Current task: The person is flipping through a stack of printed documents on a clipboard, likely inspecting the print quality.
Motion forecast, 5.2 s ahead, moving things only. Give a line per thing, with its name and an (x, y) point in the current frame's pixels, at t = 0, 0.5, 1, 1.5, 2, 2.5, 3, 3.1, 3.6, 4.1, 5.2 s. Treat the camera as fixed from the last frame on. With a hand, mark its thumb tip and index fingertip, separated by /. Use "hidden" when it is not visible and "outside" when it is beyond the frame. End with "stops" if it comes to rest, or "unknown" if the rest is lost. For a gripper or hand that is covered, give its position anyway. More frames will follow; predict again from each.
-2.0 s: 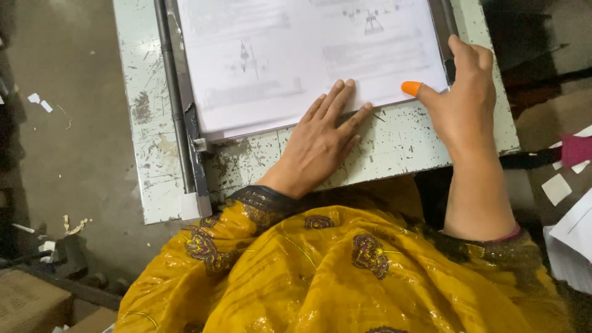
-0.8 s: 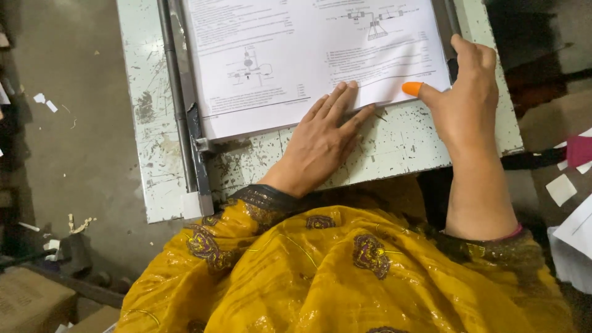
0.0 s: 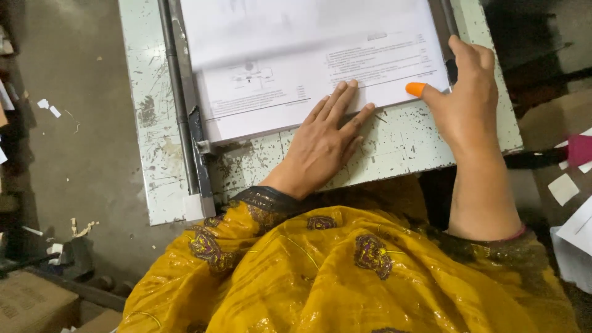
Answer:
left hand: (363, 137)/(372, 102) (360, 136)/(372, 102) (348, 128)/(380, 105) (360, 135)/(373, 102) (362, 136)/(372, 100) (359, 131)/(378, 103) (352, 129)/(380, 105) (350, 128)/(381, 106) (363, 133)/(378, 103) (362, 137)/(377, 102) (362, 139)/(378, 104)

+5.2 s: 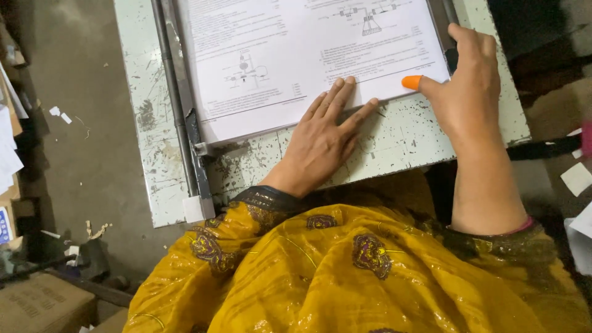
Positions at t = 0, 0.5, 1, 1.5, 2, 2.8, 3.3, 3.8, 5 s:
right hand: (410, 81)/(453, 28) (409, 79)/(454, 31) (412, 87)/(456, 21) (418, 81)/(457, 18) (407, 81)/(452, 14) stops

